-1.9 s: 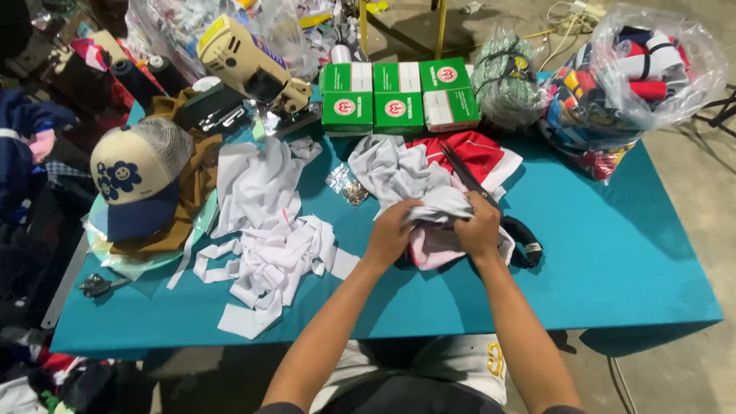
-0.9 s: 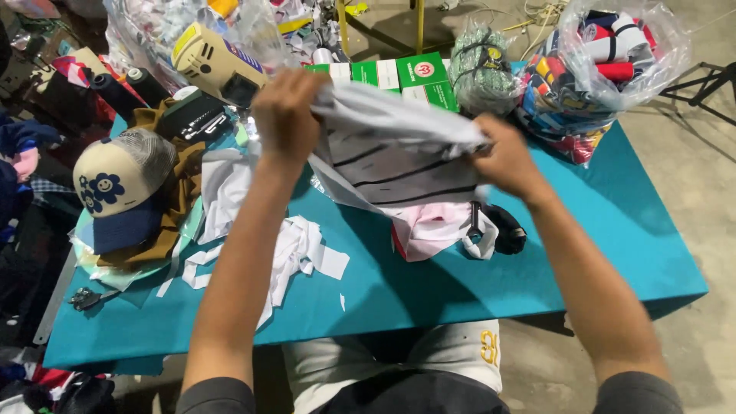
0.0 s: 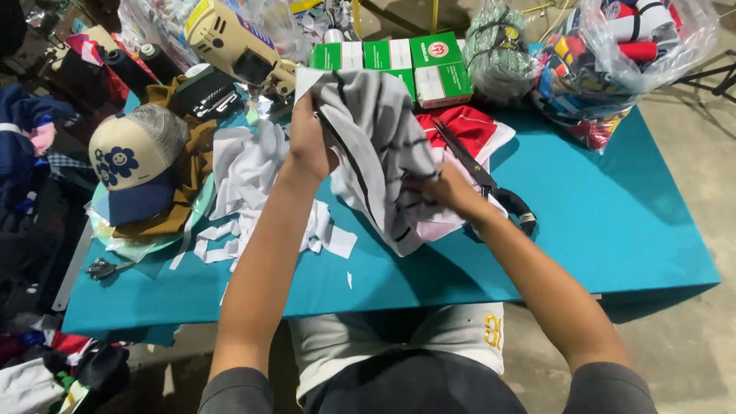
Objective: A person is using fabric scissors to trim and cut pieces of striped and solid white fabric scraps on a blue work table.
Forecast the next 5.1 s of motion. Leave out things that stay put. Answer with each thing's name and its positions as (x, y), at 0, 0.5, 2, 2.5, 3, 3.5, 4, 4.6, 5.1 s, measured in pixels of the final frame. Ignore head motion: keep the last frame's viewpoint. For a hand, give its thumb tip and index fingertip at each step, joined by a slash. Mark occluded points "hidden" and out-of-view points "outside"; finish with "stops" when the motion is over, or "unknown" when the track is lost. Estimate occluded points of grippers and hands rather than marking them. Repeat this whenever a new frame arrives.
white fabric with black stripes: (374, 149) (408, 119) (395, 144) (405, 146) (403, 145) (411, 162) (424, 92) (415, 124) (413, 130)
left hand: (333, 102)/(352, 110) (311, 38)/(332, 51) (376, 230)/(373, 227) (325, 209)/(330, 222) (326, 214)/(320, 222) (342, 236)/(338, 243) (343, 137)/(360, 95) (348, 149)/(365, 150) (379, 170)/(374, 157)
right hand: (403, 189)/(402, 173) (494, 87)/(545, 44) (469, 192)/(452, 180) (512, 173)/(499, 163) (531, 195)/(512, 183) (518, 212)/(511, 218) (551, 113)/(547, 117) (509, 177)/(506, 168) (506, 177)/(505, 169)

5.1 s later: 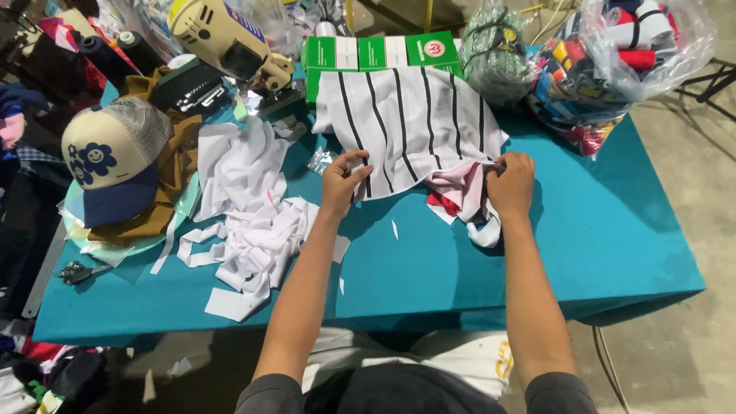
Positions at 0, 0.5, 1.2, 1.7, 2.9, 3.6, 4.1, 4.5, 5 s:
white fabric with black stripes: (405, 127) (406, 126) (405, 127) (405, 127) (406, 127) (419, 132) (414, 134) (409, 124) (408, 130)
right hand: (498, 175)/(498, 168) (498, 175)/(499, 168) (498, 174)/(497, 168) (498, 172)/(496, 167) (504, 170)/(498, 168) (525, 162)/(514, 161) (499, 168)/(497, 173) (503, 174)/(521, 141) (482, 225)/(501, 215)

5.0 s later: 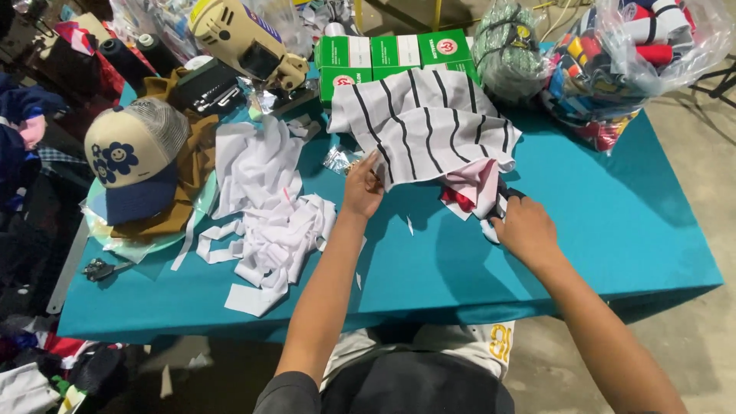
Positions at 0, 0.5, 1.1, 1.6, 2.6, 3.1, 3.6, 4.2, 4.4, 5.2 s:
large black fabric scissors: (503, 198) (491, 218) (498, 263) (477, 279) (438, 263) (441, 252) (433, 220) (420, 185) (423, 189) (421, 192)
left hand: (373, 158)/(376, 152) (395, 157)/(364, 146) (400, 162)/(378, 156) (400, 157)/(403, 173) (416, 123)/(410, 108) (417, 130)/(414, 112) (402, 112)/(393, 87) (402, 110)/(385, 84) (403, 110)/(387, 80) (394, 109)/(375, 79)
right hand: (495, 221)/(515, 210) (507, 217)/(493, 234) (529, 334)/(480, 315) (516, 338)/(465, 327) (471, 321)/(433, 311) (471, 318)/(431, 303) (453, 288)/(426, 275) (425, 246)/(418, 233) (436, 252)/(416, 238) (431, 256)/(420, 244)

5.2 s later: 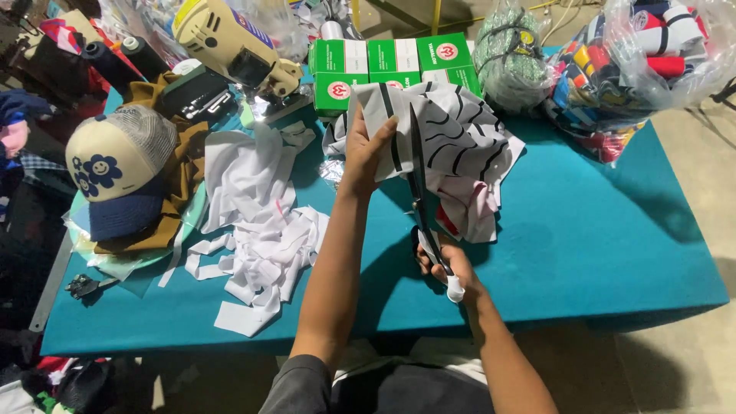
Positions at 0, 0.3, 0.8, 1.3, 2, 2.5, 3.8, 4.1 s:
large black fabric scissors: (420, 205) (419, 203) (418, 204) (420, 203) (430, 204) (436, 198) stops
left hand: (392, 122)/(373, 89) (392, 118)/(371, 87) (390, 119)/(373, 89) (390, 117)/(374, 89) (420, 136)/(380, 87) (430, 145)/(398, 88) (420, 134)/(396, 91) (425, 141)/(399, 92)
right hand: (430, 272)/(419, 257) (428, 270)/(419, 258) (423, 265)/(425, 268) (417, 262)/(425, 266) (441, 274)/(422, 254) (438, 263)/(427, 249) (427, 254)/(430, 257) (433, 260)/(430, 259)

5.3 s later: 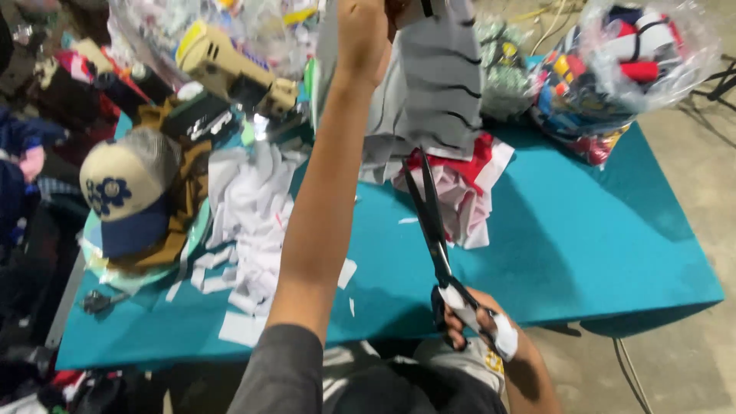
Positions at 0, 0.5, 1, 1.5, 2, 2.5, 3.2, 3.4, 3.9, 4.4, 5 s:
white fabric with black stripes: hidden (405, 145) (404, 151) (409, 149) (407, 140) (406, 140) (405, 142) (407, 141) (407, 142) (405, 145) (423, 101)
large black fabric scissors: (439, 253) (455, 274) (438, 285) (420, 242) (411, 205) (416, 205) (416, 206) (417, 205) (417, 205) (415, 234) (486, 281)
right hand: (478, 312)/(443, 305) (486, 342)/(459, 336) (473, 352)/(441, 338) (439, 311)/(423, 303) (415, 262)/(420, 259) (416, 263)/(421, 264) (414, 259)/(423, 261) (414, 259)/(423, 260) (415, 259)/(423, 259) (446, 286)/(415, 283) (527, 368)/(467, 303)

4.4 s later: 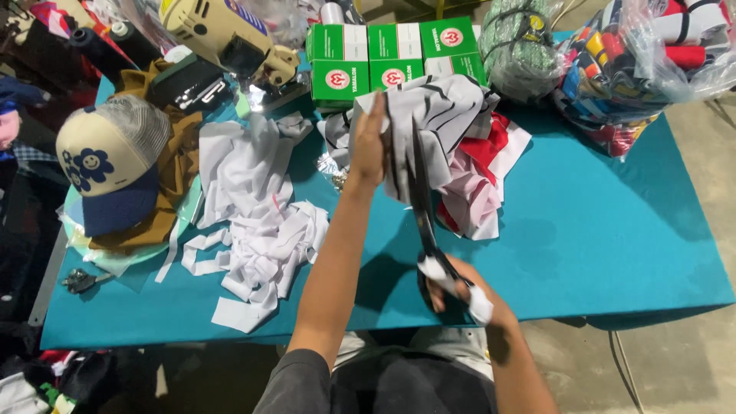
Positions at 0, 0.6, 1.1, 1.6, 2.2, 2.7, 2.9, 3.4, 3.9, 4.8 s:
white fabric with black stripes: (419, 124) (446, 76) (420, 140) (419, 149) (421, 145) (419, 125) (421, 123) (414, 121) stops
large black fabric scissors: (424, 224) (501, 282) (446, 292) (434, 293) (427, 223) (424, 201) (423, 198) (421, 196) stops
left hand: (381, 96)/(390, 98) outside (399, 128)/(412, 123) (400, 146)/(414, 142) (388, 132)/(412, 121) (374, 105)/(385, 97) (387, 95)/(396, 90) (375, 99)/(366, 71) stops
right hand: (456, 284)/(421, 275) (543, 380)/(476, 301) (476, 368)/(439, 344) (465, 373)/(424, 345) (431, 297)/(415, 272) (421, 264)/(424, 256) (423, 266)/(422, 254) (429, 266)/(422, 257) (423, 260)/(428, 259) (416, 252)/(429, 254)

